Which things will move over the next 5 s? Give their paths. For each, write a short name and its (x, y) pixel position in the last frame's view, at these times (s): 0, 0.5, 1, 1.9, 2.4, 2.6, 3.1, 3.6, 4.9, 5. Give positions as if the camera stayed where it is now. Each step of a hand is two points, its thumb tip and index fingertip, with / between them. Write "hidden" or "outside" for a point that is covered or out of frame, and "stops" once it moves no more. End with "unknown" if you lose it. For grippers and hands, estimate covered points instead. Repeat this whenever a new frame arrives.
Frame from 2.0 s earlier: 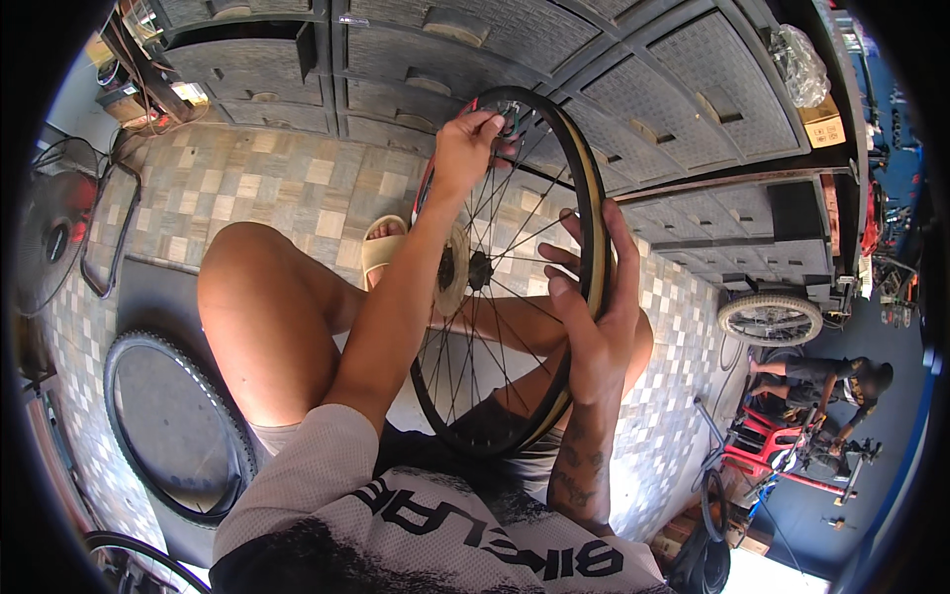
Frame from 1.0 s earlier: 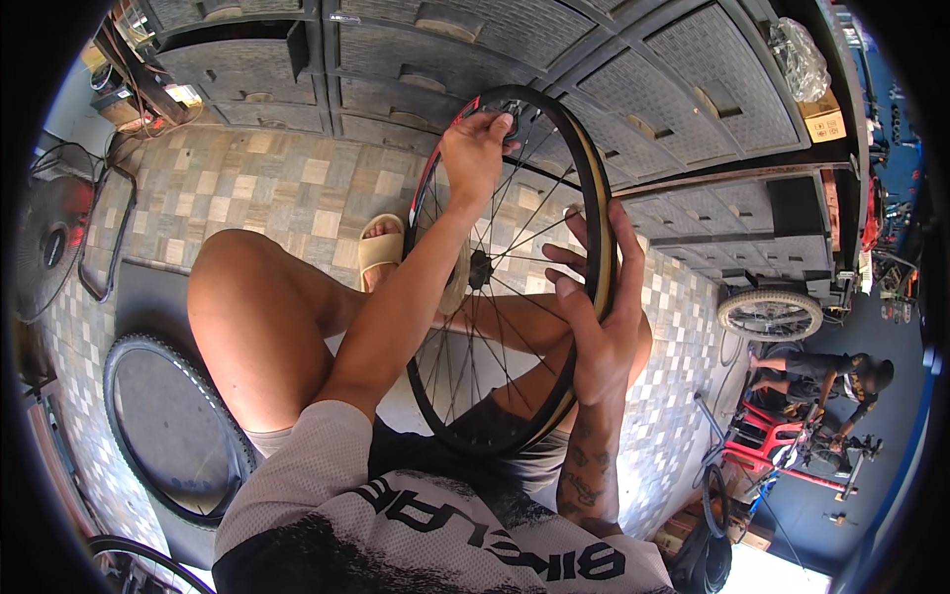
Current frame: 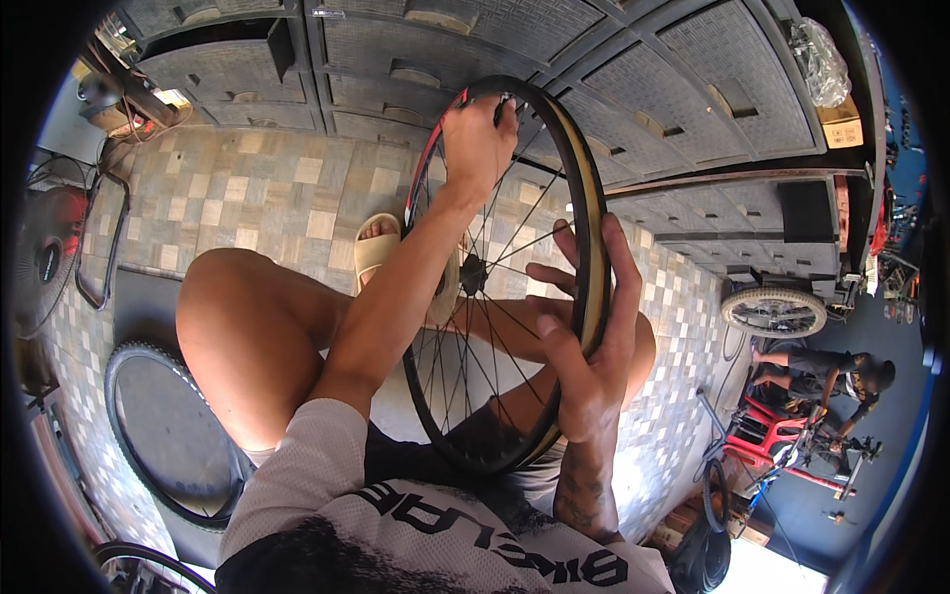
black spoked bicycle wheel with red decal, no tire: (477, 275) (476, 287) (476, 294) (479, 294) (479, 296) (481, 297) (480, 295) (479, 304) (479, 297) (481, 295)
small green-handled spoke wrench: (502, 110) (492, 112) (495, 106) (491, 110) (491, 109) (488, 114) (490, 106) (493, 116) (509, 157) (521, 161)
left hand: (516, 101)/(506, 111) (504, 110)/(493, 110) (503, 106)/(496, 109) (507, 108)/(496, 111) (507, 107)/(494, 110) (499, 110)/(485, 112) (497, 106)/(488, 115) (491, 115)/(485, 114) (513, 165)/(508, 171) (525, 166)/(517, 166)
right hand: (553, 318)/(610, 222) (547, 309)/(602, 214) (541, 303)/(598, 210) (547, 301)/(602, 209) (546, 302)/(601, 211) (547, 302)/(602, 213) (547, 303)/(603, 214) (545, 310)/(603, 221) (529, 414)/(602, 353) (535, 380)/(630, 297)

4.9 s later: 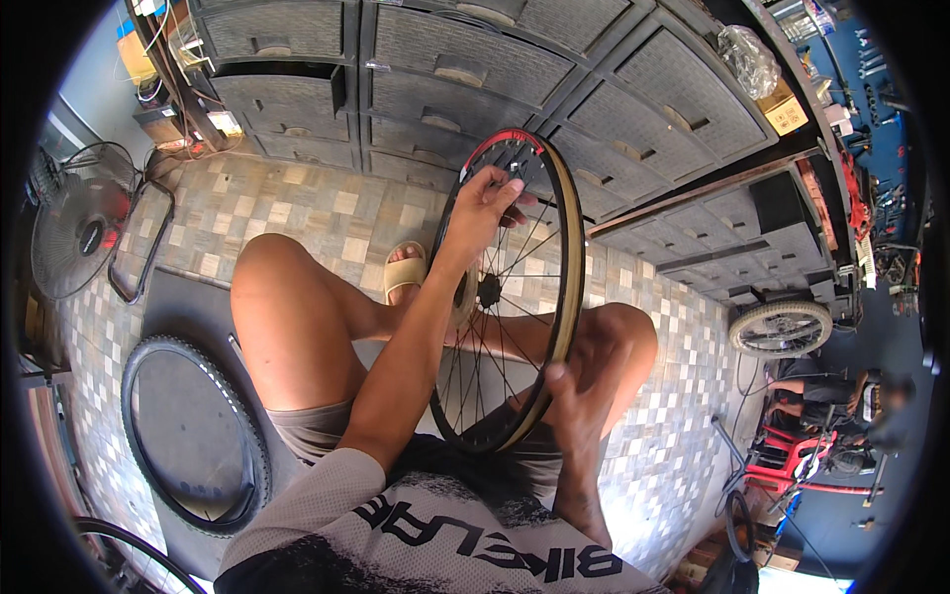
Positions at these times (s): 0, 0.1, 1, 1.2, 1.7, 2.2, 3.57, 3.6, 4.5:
black spoked bicycle wheel with red decal, no tire: (493, 290) (494, 287) (484, 266) (483, 266) (483, 266) (486, 266) (478, 274) (478, 274) (478, 266)
left hand: (516, 183)/(513, 189) (525, 183)/(520, 184) (528, 169)/(534, 164) (534, 167)/(541, 163) (540, 167)/(540, 160) (531, 169)/(524, 163) (519, 171)/(520, 173) (523, 177)/(523, 174) (533, 173)/(528, 167)
right hand: (535, 364)/(595, 317) (538, 324)/(609, 261) (548, 295)/(593, 221) unknown

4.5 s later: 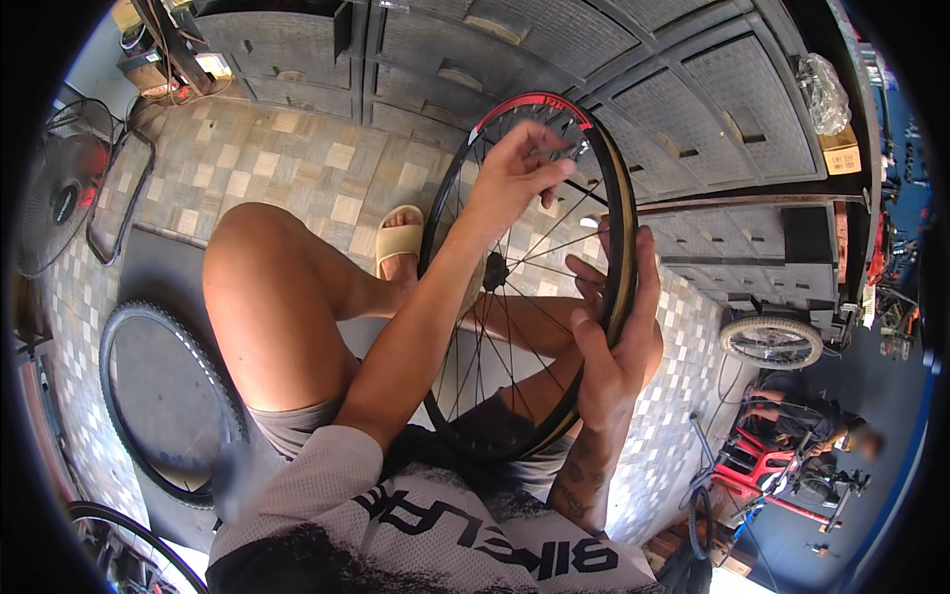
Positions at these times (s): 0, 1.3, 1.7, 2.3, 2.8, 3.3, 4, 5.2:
small green-handled spoke wrench: (566, 153) (573, 154) (572, 153) (560, 140) (540, 129) (544, 132) (535, 125) (534, 124)
left hand: (571, 158)/(563, 149) (575, 165)/(565, 149) (576, 159)/(566, 156) (549, 142)/(544, 138) (530, 121)/(529, 126) (540, 125)/(535, 128) (533, 116)/(536, 125) (532, 115)/(529, 122)

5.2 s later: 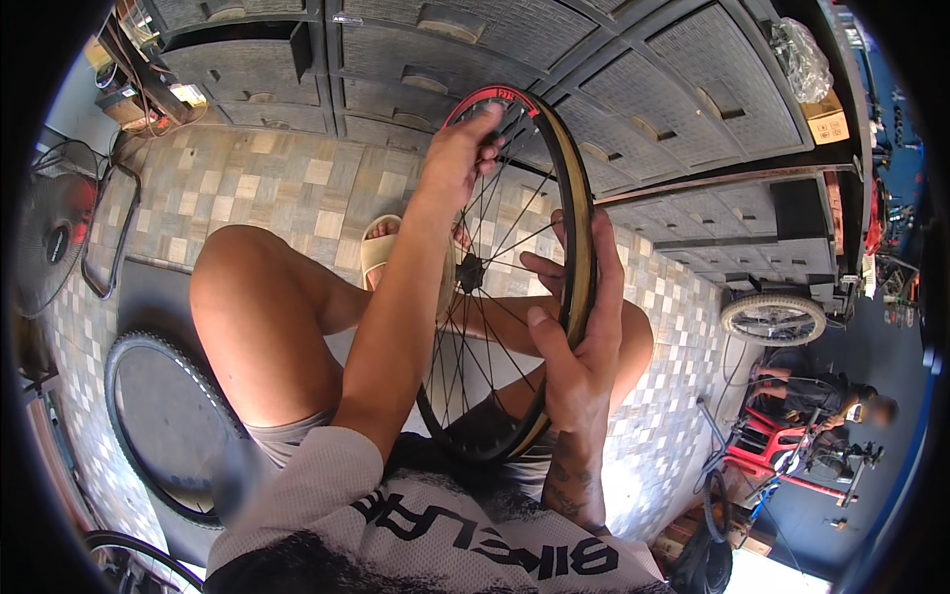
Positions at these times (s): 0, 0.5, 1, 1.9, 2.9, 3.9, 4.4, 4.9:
small green-handled spoke wrench: (500, 122) (497, 122) (494, 125) (501, 119) (510, 157) (509, 120) (511, 125) (520, 128)
left hand: (496, 113)/(495, 120) (488, 114)/(490, 121) (497, 112)/(495, 120) (508, 115)/(496, 123) (521, 139)/(525, 140) (511, 126)/(508, 118) (510, 130)/(513, 114) (520, 141)/(524, 124)
right hand: (540, 317)/(602, 216) (543, 318)/(602, 220) (544, 320)/(600, 222) (542, 323)/(600, 225) (553, 268)/(579, 163) (550, 340)/(591, 226) (551, 342)/(594, 232) (554, 342)/(605, 238)

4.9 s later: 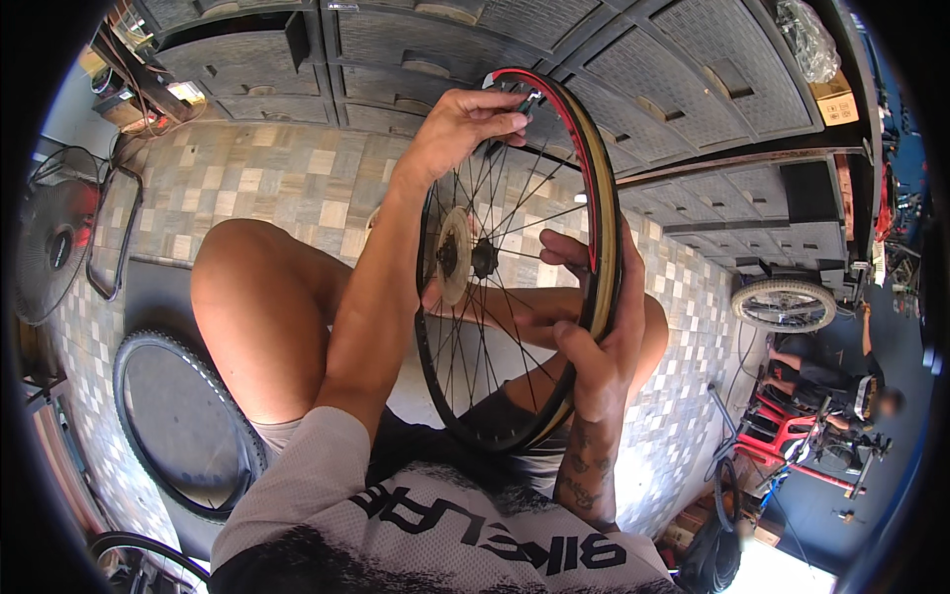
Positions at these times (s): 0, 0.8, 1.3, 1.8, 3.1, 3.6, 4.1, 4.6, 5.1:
black spoked bicycle wheel with red decal, no tire: (488, 257) (488, 253) (481, 254) (477, 253) (475, 256) stops
small green-handled spoke wrench: (524, 108) (524, 104) (517, 102) (515, 101) (509, 106) (511, 145) (548, 166) (534, 170) (523, 109)
left hand: (524, 121)/(528, 104) (535, 111)/(534, 108) (523, 109)/(517, 114) (528, 111)/(519, 116) (509, 98)/(510, 106) (516, 129)/(515, 119) (537, 171)/(537, 162) (514, 165)/(512, 157) (515, 115)/(511, 114)
right hand: (565, 327)/(616, 218) (563, 319)/(615, 209) (560, 315)/(613, 205) (559, 315)/(610, 202) (558, 285)/(609, 197) (569, 187)/(572, 115) (572, 271)/(590, 163) (559, 277)/(586, 162) (574, 280)/(593, 168)

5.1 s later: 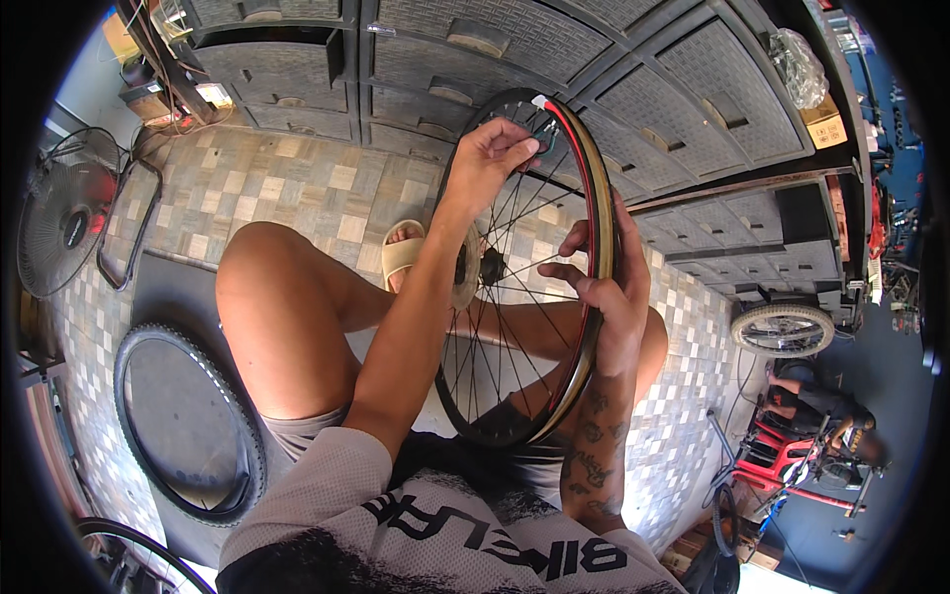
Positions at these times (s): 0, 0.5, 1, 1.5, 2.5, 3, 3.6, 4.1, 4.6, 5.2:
small green-handled spoke wrench: (540, 138) (540, 139) (543, 136) (542, 141) (539, 139) (540, 138) (546, 135) (541, 134) (538, 134) (470, 114)
left hand: (533, 143)/(529, 142) (530, 136)/(536, 130) (537, 127)/(542, 127) (535, 133)/(542, 129) (539, 136)/(536, 142) (545, 137)/(538, 136) (546, 136)/(539, 145) (543, 134)/(534, 136) (549, 134)/(535, 137) (474, 125)/(466, 120)

